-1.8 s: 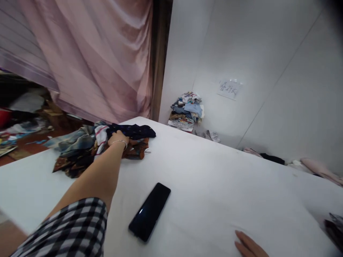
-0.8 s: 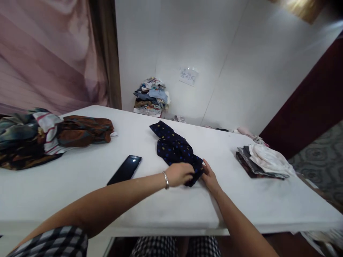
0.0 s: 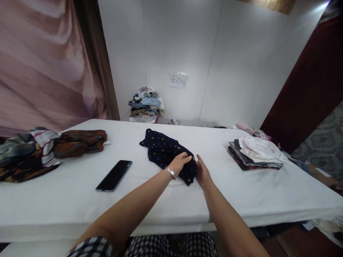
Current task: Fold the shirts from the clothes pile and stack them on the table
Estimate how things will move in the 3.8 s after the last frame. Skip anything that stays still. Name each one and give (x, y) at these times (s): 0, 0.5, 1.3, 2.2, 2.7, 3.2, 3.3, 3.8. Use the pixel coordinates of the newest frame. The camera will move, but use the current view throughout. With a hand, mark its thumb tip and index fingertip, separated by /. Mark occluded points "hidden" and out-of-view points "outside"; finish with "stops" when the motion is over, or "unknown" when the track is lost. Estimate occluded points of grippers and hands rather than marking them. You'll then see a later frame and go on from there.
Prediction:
navy shirt with blue and yellow dots: (169, 151) (176, 157) (173, 154) (171, 154) (174, 158) (170, 159) (172, 163) (173, 141)
left hand: (193, 157)/(189, 162) (173, 142)/(167, 149) (185, 153)/(186, 154) (179, 157)/(175, 161) (167, 141)/(165, 144) (193, 142)/(195, 144) (199, 144)/(202, 147) (182, 155)/(179, 147)
right hand: (196, 160)/(195, 154) (206, 156)/(207, 154) (215, 143)/(212, 139) (211, 169)/(211, 167) (208, 163)/(206, 162) (196, 158)/(198, 146) (192, 156)/(190, 150) (209, 111)/(201, 116)

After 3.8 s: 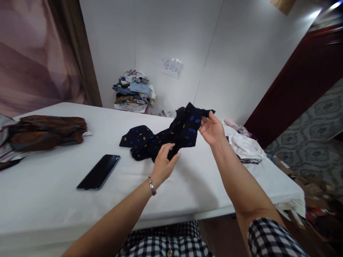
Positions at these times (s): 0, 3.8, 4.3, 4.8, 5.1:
navy shirt with blue and yellow dots: (169, 137) (194, 98) (177, 149) (179, 153) (178, 153)
left hand: (178, 152)/(174, 144) (155, 67)/(145, 64) (146, 153)/(152, 149) (152, 169)/(156, 166) (149, 171)/(151, 170)
right hand: (210, 109)/(201, 113) (246, 98)/(257, 89) (233, 150)/(233, 145) (230, 169)/(231, 162) (233, 175)/(232, 169)

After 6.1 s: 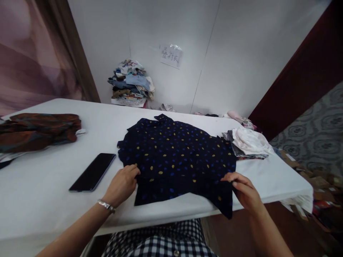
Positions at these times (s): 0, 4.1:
navy shirt with blue and yellow dots: (177, 158) (165, 144)
left hand: (131, 178)/(140, 176) (135, 168)/(133, 162)
right hand: (235, 181)/(232, 181) (229, 155)/(231, 149)

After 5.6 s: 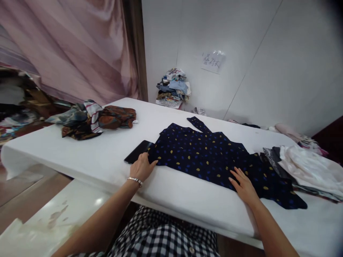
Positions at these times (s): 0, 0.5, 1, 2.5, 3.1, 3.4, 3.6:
navy shirt with blue and yellow dots: (209, 156) (212, 156) (209, 155) (196, 149) (201, 150) (195, 148) (196, 151)
left hand: (156, 160)/(149, 157) (146, 151)/(146, 154) (138, 156)/(140, 154) (158, 164)/(168, 160) (165, 159)/(170, 157) (168, 157)/(171, 153) (169, 154)/(170, 146)
right hand: (231, 179)/(229, 172) (238, 179)/(235, 174) (238, 178)/(235, 174) (250, 140)/(251, 141) (330, 124)/(333, 129) (220, 153)/(219, 150) (226, 159)/(221, 158)

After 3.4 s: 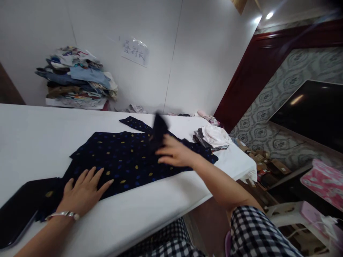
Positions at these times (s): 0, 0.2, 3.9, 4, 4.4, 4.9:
navy shirt with blue and yellow dots: (137, 158) (138, 162) (144, 160) (143, 160) (144, 160) (150, 161)
left hand: (102, 186)/(107, 177) (101, 181)/(100, 169) unknown
right hand: (164, 154)/(163, 150) (171, 156)/(167, 157) (202, 156)/(202, 159) (207, 154)/(207, 154) (206, 152)/(206, 156) (194, 143)/(194, 148)

